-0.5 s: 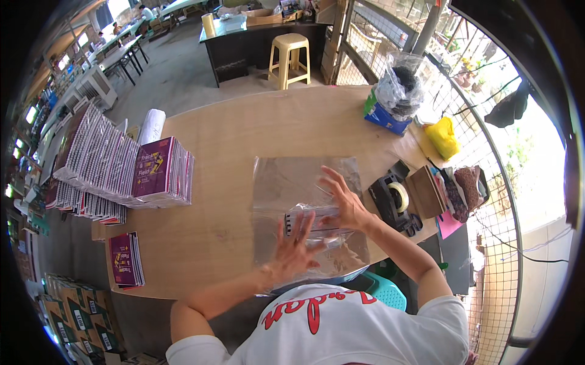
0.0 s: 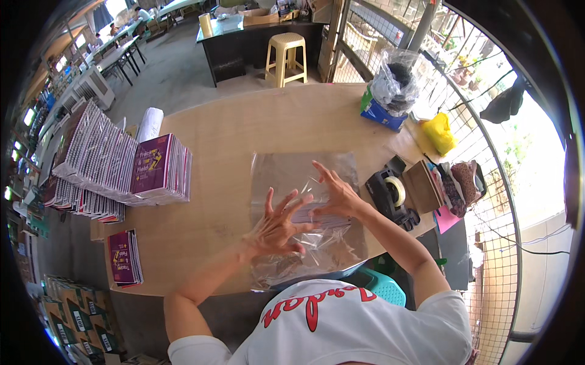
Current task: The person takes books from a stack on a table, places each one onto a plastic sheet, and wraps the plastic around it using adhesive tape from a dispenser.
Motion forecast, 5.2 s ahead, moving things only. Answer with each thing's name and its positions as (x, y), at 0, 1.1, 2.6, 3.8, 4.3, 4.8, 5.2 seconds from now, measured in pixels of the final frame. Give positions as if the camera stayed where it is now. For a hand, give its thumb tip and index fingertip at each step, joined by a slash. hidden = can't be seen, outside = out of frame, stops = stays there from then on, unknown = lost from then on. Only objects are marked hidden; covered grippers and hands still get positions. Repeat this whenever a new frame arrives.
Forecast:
bundle of books wrapped in clear plastic: (320, 217) (321, 213) (322, 216) (316, 215) (316, 210) (314, 208) (318, 201)
left hand: (309, 251)/(317, 214) (300, 254)/(312, 225) (318, 167)/(315, 141) (306, 234)/(301, 220) (312, 218)/(299, 213) (305, 203)/(295, 199) (299, 209)/(302, 205)
right hand: (310, 214)/(316, 162) (408, 217)/(409, 221) (348, 233)/(352, 212) (322, 245)/(333, 208) (326, 216)/(333, 208) (324, 201)/(333, 195) (330, 203)/(328, 183)

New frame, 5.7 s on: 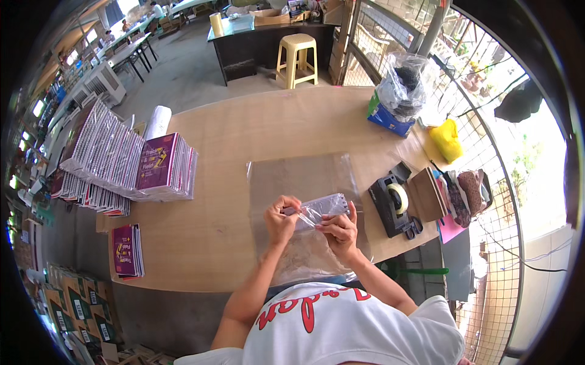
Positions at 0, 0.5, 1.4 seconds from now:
left hand: (297, 212)/(297, 204) (309, 226)/(311, 200) (310, 223)/(310, 195)
right hand: (322, 229)/(316, 227) (366, 221)/(369, 208) (347, 233)/(345, 239)

